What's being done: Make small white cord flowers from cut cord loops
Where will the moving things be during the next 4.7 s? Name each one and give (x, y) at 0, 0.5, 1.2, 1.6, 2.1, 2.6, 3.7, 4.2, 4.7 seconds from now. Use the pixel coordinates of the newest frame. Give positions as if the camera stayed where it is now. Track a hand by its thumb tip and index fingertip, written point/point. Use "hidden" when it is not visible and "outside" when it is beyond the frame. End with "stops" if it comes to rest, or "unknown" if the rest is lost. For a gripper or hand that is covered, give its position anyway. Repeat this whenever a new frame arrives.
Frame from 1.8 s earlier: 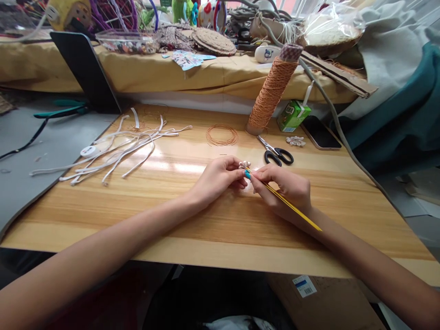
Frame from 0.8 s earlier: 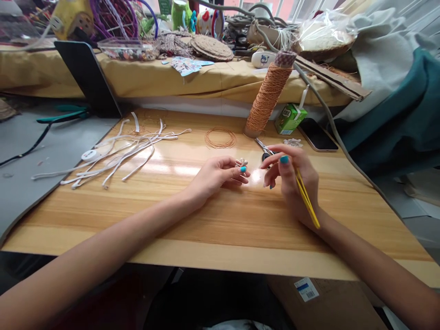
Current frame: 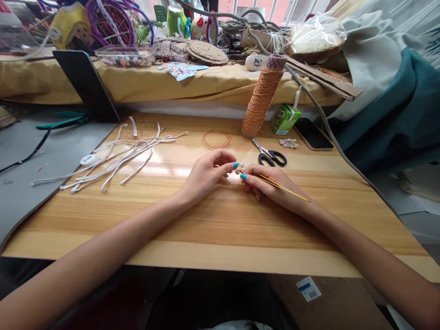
yellow tweezers: (280, 187) (299, 167) (287, 176) (289, 178) (289, 179) (288, 181) (294, 183) (283, 178) (285, 181)
small white cord flower: (240, 169) (234, 179) (239, 182) (239, 182) (241, 182) (241, 182) (236, 181) stops
left hand: (237, 165)/(235, 164) (226, 164)/(235, 165) (230, 184)/(242, 183) (230, 185)/(244, 184) (231, 187)/(241, 186) (232, 186)/(239, 183) (231, 178)/(234, 179) (231, 178)/(234, 181) (230, 184)/(236, 185)
right hand: (244, 178)/(245, 188) (257, 158)/(251, 176) (248, 175)/(247, 174) (249, 176)/(247, 175) (247, 177)/(244, 176) (247, 176)/(245, 176) (245, 176)/(253, 176) (242, 177)/(251, 182) (242, 179)/(245, 175)

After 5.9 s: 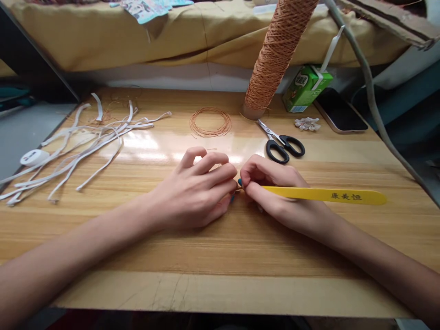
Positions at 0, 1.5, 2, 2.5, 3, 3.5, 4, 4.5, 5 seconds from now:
yellow tweezers: (318, 194) (378, 121) (361, 125) (269, 188) (294, 194) (317, 194) stops
small white cord flower: (238, 189) (320, 108) (314, 118) stops
long white cord: hidden hidden hidden hidden (97, 148) (73, 86) hidden (248, 214) (243, 232)
left hand: (228, 194)/(234, 188) (218, 173)/(229, 151) (192, 136)/(202, 134) (93, 80)/(98, 84) (122, 121)/(119, 124) (68, 67)/(38, 23) unknown
right hand: (250, 185)/(249, 189) (333, 110)/(327, 109) (328, 117)/(327, 115) (280, 166)/(269, 158) (330, 171)/(308, 171) (335, 165)/(314, 161) (248, 268)/(218, 247) (243, 204)/(223, 203) (240, 217)/(234, 234)

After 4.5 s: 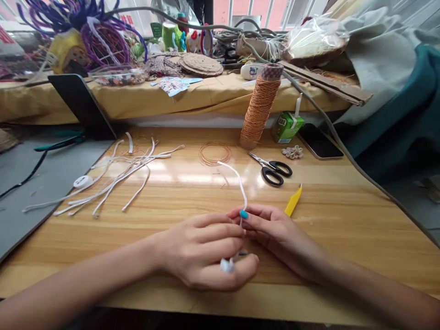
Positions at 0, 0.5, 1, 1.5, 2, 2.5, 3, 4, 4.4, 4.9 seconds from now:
long white cord: (242, 223) (239, 237) (244, 249) (244, 250) (241, 258) (240, 250) (235, 253) (245, 251) (234, 221) (226, 218)
left hand: (241, 263)/(249, 264) (208, 213)/(220, 212) (220, 208)/(228, 201) (241, 219)/(240, 222) (215, 180)/(213, 187) (241, 215)/(240, 226) (220, 185)/(219, 193) (235, 200)/(234, 218) (225, 190)/(223, 191) (191, 156)/(197, 158)
right hand: (239, 215)/(225, 216) (236, 225)/(233, 240) (237, 221)/(237, 243) (232, 231)/(242, 254) (230, 254)/(245, 279) (230, 241)/(241, 268) (230, 252)/(252, 275) (228, 229)/(228, 249) (226, 231)/(231, 251) (229, 237)/(240, 260)

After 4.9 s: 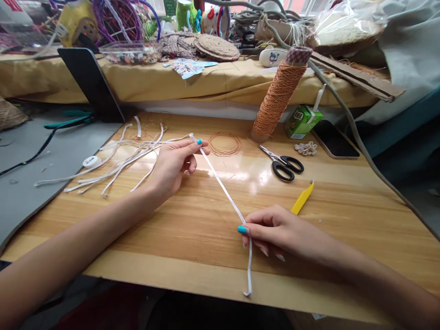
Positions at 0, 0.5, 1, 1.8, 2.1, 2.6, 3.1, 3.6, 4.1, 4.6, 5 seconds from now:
long white cord: (236, 208) (217, 191) (122, 143) (172, 264) (213, 275) (243, 242) (209, 181) (205, 180) (204, 184) (208, 190) (214, 179)
left hand: (203, 143)/(208, 146) (180, 130)/(184, 132) (176, 116)/(179, 114) (250, 193)/(256, 198) (242, 189)/(248, 199) (222, 161)/(226, 170) (176, 120)/(179, 128) (168, 120)/(171, 127) (170, 121)/(174, 126) (174, 126)/(178, 128) (173, 123)/(178, 125)
right hand: (238, 227)/(247, 249) (238, 235)/(249, 259) (239, 234)/(235, 247) (232, 219)/(233, 236) (233, 223)/(241, 240) (229, 223)/(235, 248) (234, 236)/(240, 260) (235, 233)/(253, 257) (235, 247)/(266, 262) (241, 262)/(270, 280) (261, 238)/(280, 262)

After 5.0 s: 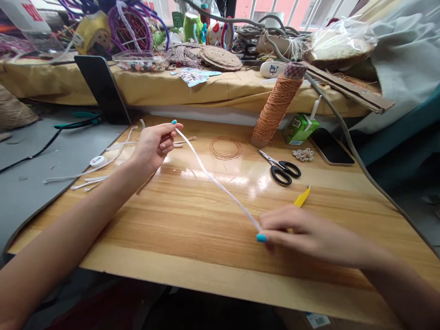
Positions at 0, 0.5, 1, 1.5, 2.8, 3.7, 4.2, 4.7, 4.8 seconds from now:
long white cord: (216, 181) (250, 171) (257, 175) (223, 224) (240, 208) (231, 189) (230, 188) (232, 186) (232, 181)
black-handled scissors: (279, 169) (279, 169) (278, 170) (287, 177) (260, 185) (252, 202) (249, 201) (245, 201) (246, 201)
left hand: (178, 127)/(183, 129) (202, 152)/(207, 152) (212, 168)/(212, 161) (210, 171)/(214, 168) (221, 192)/(222, 197) (220, 170)/(224, 176) stops
right hand: (259, 236)/(277, 260) (289, 166)/(286, 161) (285, 171)/(284, 164) (285, 180)/(289, 174) (254, 197)/(248, 178) (254, 220)/(239, 201) (247, 216)/(235, 203) (242, 213)/(232, 202) (242, 213)/(233, 202)

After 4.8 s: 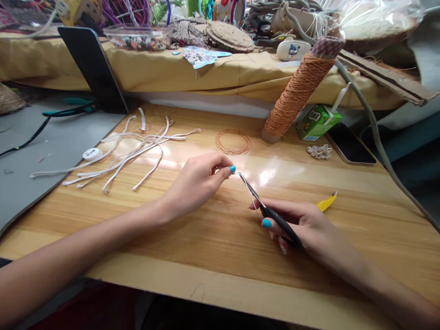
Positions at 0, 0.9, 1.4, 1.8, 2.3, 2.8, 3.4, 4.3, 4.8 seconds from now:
long white cord: (243, 181) (243, 180) (238, 188) (234, 185) (240, 186) (235, 176) (237, 180) (235, 181) (214, 186)
black-handled scissors: (268, 211) (271, 211) (278, 204) (296, 232) (270, 210) (273, 208) (274, 210) (272, 209) (328, 179)
left hand: (231, 169)/(232, 175) (234, 169)/(234, 174) (232, 182)/(238, 180) (228, 176)/(228, 185) (227, 178)/(229, 187) (233, 175)/(231, 185) (237, 179)/(237, 188) (240, 180)/(240, 189) (236, 177)/(235, 187)
right hand: (257, 220)/(243, 204) (256, 215)/(242, 203) (266, 207)/(248, 196) (299, 248)/(250, 212) (258, 222)/(248, 213) (263, 220)/(250, 209) (265, 224)/(251, 209) (263, 219)/(249, 210) (319, 183)/(319, 175)

